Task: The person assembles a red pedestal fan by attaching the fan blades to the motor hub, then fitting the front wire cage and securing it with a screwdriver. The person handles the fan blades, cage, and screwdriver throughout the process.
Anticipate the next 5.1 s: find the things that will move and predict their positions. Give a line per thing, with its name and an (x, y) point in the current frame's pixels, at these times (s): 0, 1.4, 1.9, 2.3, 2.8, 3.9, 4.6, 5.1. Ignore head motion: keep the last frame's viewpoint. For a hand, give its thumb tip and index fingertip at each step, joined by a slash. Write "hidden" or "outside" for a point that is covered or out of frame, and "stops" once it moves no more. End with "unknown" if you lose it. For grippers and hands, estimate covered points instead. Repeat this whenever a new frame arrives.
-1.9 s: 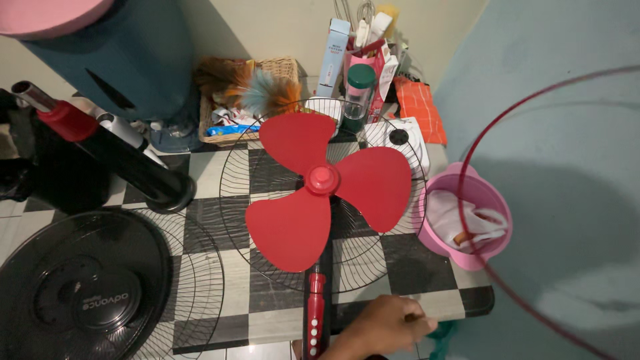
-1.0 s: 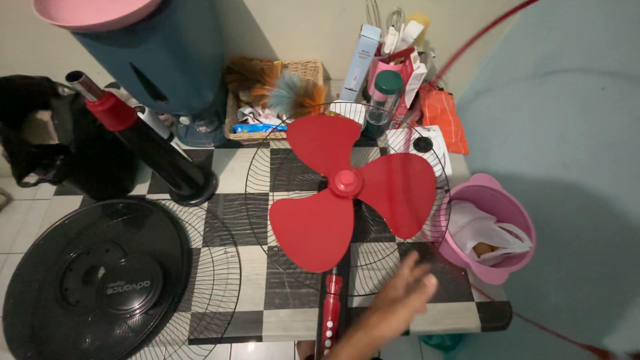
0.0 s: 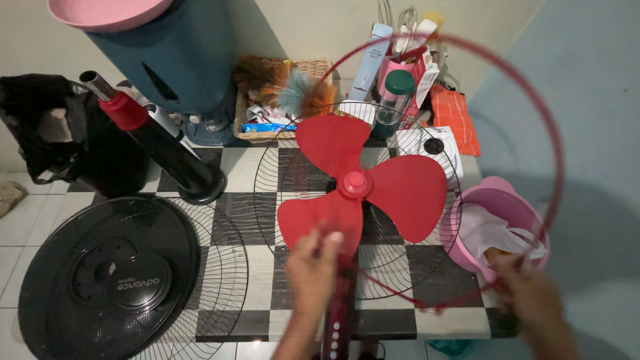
red fan guard rim ring: (428, 172) (358, 201) stops
screwdriver with black and red handle: (517, 268) (474, 245) (474, 244) (471, 247) (472, 243) stops
left hand: (336, 236)/(323, 223) (268, 231)/(256, 224) (268, 233)/(257, 223) (270, 235)/(258, 225) (264, 230)/(258, 226) (270, 228)/(264, 226) (357, 301)/(354, 299) (362, 302)/(358, 297)
right hand: (503, 262)/(498, 271) (450, 237)/(458, 239) (446, 239)/(455, 239) (443, 243)/(449, 246) (446, 237)/(451, 247) (445, 235)/(448, 242) stops

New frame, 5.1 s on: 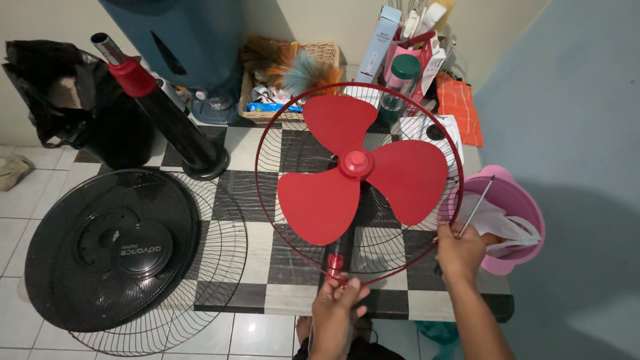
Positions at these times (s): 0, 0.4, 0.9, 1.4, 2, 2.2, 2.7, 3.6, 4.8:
screwdriver with black and red handle: (467, 225) (465, 228) (482, 271) (430, 337) (426, 303) (418, 300) (414, 295) (418, 280) (414, 282)
left hand: (355, 283)/(351, 278) (348, 275)/(350, 278) (347, 273)/(349, 277) (346, 271)/(347, 273) (345, 270)/(349, 273) (345, 269)/(348, 273) (345, 269)/(347, 275) (349, 272)/(353, 275) (337, 276)/(339, 276)
right hand: (443, 223)/(445, 227) (440, 224)/(443, 229) (477, 261)/(469, 268) (440, 341)/(438, 336) (439, 315)/(436, 303) (432, 312)/(430, 303) (432, 311)/(435, 298) (456, 283)/(448, 274) (458, 284)/(449, 277)

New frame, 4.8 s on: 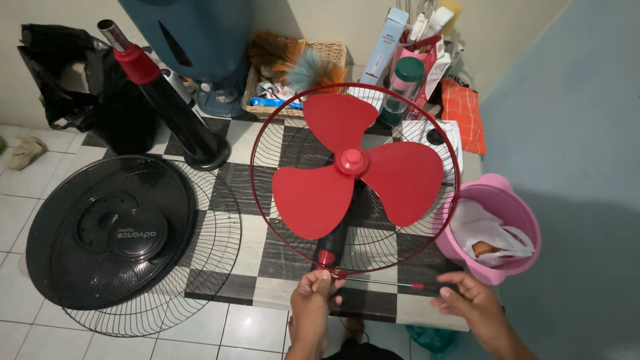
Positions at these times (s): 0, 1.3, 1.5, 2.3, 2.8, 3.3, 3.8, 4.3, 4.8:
right hand: (447, 289)/(439, 283) (443, 293)/(438, 295) (447, 291)/(437, 290) (447, 291)/(443, 300) (449, 292)/(437, 286) stops

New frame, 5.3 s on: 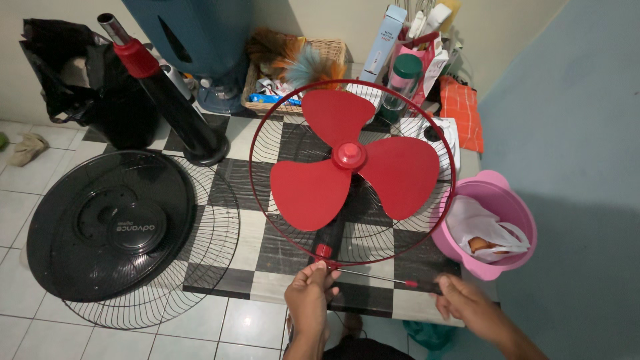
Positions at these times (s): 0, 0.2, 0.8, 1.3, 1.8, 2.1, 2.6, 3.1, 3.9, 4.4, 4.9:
screwdriver with black and red handle: (397, 281) (398, 279) (397, 279) (397, 277) (396, 272) (395, 268) (394, 269) (396, 267) (396, 267) (398, 266) (428, 293)
right hand: (440, 281)/(435, 289) (442, 288)/(435, 284) (441, 280)/(439, 290) (441, 274)/(438, 285) (439, 268)/(434, 276) (433, 269)/(430, 270) (430, 269)/(427, 277) (433, 260)/(429, 270) (433, 262)/(427, 268) (435, 263)/(425, 265) (460, 282)/(455, 279)

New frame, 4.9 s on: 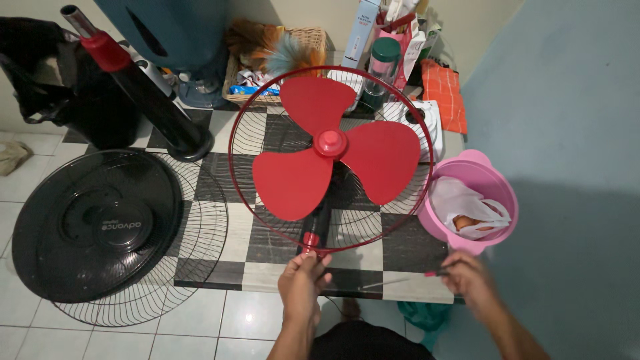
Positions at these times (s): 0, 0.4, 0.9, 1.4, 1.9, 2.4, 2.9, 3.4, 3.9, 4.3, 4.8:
red fan guard rim ring: (331, 159) (327, 161) (328, 165) (323, 167) (334, 178) (327, 176) (329, 172) (329, 172) (329, 173) (325, 172) (325, 177)
screwdriver with black and red handle: (417, 277) (382, 250) (376, 249) stops
left hand: (310, 255)/(312, 255) (310, 257)/(312, 256) (318, 255)/(318, 260) (322, 261)/(320, 265) (251, 217)/(255, 230) (238, 210)/(239, 209) (239, 202)/(238, 201) (240, 198)/(234, 196) (235, 197)/(232, 185) (239, 137)/(234, 141) (269, 94)/(265, 107)
right hand: (449, 265)/(445, 262) (402, 262)/(408, 256) (419, 237)/(417, 237) (405, 180)/(419, 187) (426, 179)/(430, 184) (426, 182)/(430, 189) (426, 180)/(429, 189) (423, 183)/(430, 187) (421, 184)/(429, 190) stops

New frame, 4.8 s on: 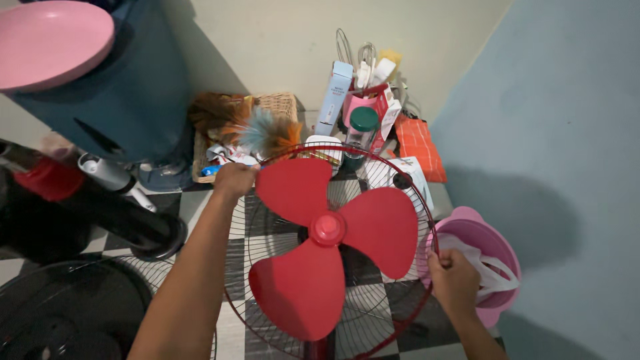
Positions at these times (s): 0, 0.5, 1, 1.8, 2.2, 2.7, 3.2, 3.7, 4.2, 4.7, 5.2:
red fan guard rim ring: (329, 252) (329, 251) (329, 251) (330, 247) (329, 247) (328, 256) (332, 253) (332, 252) (350, 254) (355, 253) (340, 255)
left hand: (258, 167)/(254, 180) (259, 167)/(256, 174) (258, 169)/(255, 172) (257, 167)/(252, 169) (257, 174)/(252, 174) (239, 186)/(237, 182) (248, 179)/(243, 180) (252, 184)/(244, 186) (246, 293)/(254, 294) (280, 314)/(280, 308) (234, 301)/(244, 298)
right hand: (431, 255)/(437, 260) (431, 257)/(438, 250) (429, 251)/(437, 253) (432, 243)/(436, 248) (433, 242)/(438, 245) (432, 239)/(438, 240) (431, 239)/(437, 238) (431, 240)/(438, 242) (431, 240)/(438, 242) (434, 241)/(441, 242) (439, 256)/(446, 256)

